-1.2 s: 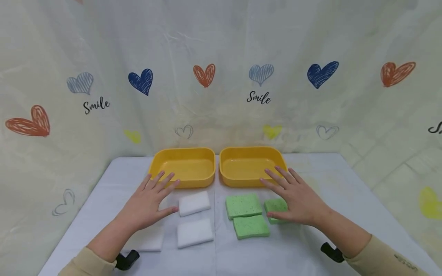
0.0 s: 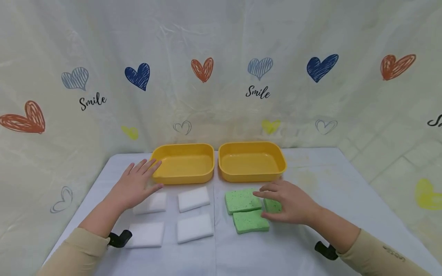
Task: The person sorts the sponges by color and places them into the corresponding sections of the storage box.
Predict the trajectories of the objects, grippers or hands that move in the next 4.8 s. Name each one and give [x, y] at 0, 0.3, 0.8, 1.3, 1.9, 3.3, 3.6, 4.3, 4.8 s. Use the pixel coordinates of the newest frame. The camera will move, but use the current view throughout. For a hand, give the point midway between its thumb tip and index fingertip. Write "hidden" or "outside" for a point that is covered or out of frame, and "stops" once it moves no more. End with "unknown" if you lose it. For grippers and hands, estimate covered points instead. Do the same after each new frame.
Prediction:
green sponge: [251, 222] [251, 222] [251, 222] [251, 221] [252, 222] [248, 212] [244, 201] [218, 173] [205, 164]
left hand: [167, 174] [160, 168] [156, 167] [160, 166] stops
right hand: [263, 206] [261, 209] [258, 221] [259, 224] [263, 226] [262, 218] [257, 206] [230, 177] [216, 168]

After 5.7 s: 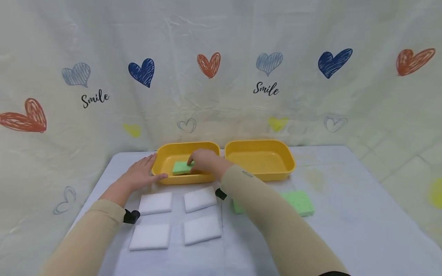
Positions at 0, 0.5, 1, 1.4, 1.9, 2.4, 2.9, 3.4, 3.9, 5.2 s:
green sponge: [184, 168] [177, 168] stops
green sponge: [238, 208] [238, 208] [238, 208] [238, 208] [238, 208] [238, 208] [238, 208] [259, 204] [256, 199] [217, 162]
right hand: [195, 169] [187, 169] [183, 167] [190, 162] [215, 165] [256, 187] [265, 199] [266, 203] [266, 199] [229, 164]

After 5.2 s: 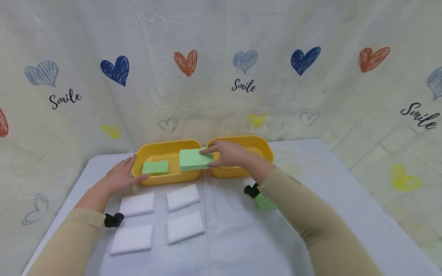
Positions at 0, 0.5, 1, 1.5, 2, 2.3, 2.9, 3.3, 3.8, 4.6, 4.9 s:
green sponge: [196, 159] [183, 156] [182, 163] stops
green sponge: [266, 202] [266, 202] [266, 202] [266, 202] [266, 202] [266, 202] [266, 202] [266, 202] [277, 198] [269, 191] [259, 180]
right hand: [210, 161] [197, 159] [196, 165] [196, 161] [203, 161] [216, 165] [260, 183] [277, 189] [285, 196] [281, 191] [272, 181]

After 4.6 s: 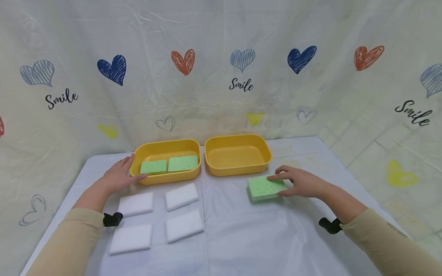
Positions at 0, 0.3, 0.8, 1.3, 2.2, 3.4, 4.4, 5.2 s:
green sponge: [267, 188] [257, 177] [226, 161] [191, 155] [166, 161] stops
right hand: [279, 188] [270, 179] [238, 164] [203, 158] [176, 163] [197, 155] [269, 154] [268, 155]

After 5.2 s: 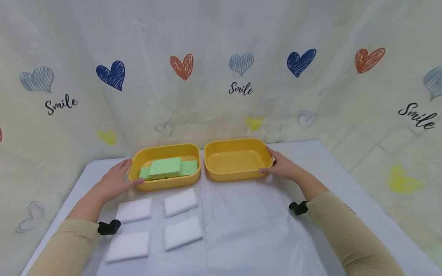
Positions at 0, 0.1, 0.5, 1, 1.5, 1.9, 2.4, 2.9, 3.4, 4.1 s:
white sponge: [181, 202] [181, 202] [181, 202] [181, 202] [181, 202] [181, 201] [182, 201] [182, 195] [195, 175] [219, 157]
left hand: [142, 171] [143, 170] [154, 180] [173, 204] [178, 208] [177, 208] [179, 206] [181, 199] [194, 181] [219, 162]

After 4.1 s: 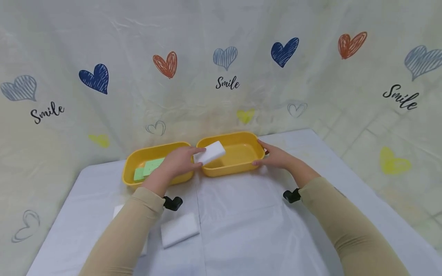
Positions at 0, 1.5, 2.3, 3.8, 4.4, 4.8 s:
white sponge: [210, 153] [218, 160] stops
white sponge: [180, 230] [180, 230] [180, 230] [180, 230] [180, 229] [179, 219]
left hand: [210, 159] [218, 158] [205, 165] [179, 235] [177, 237] [177, 224]

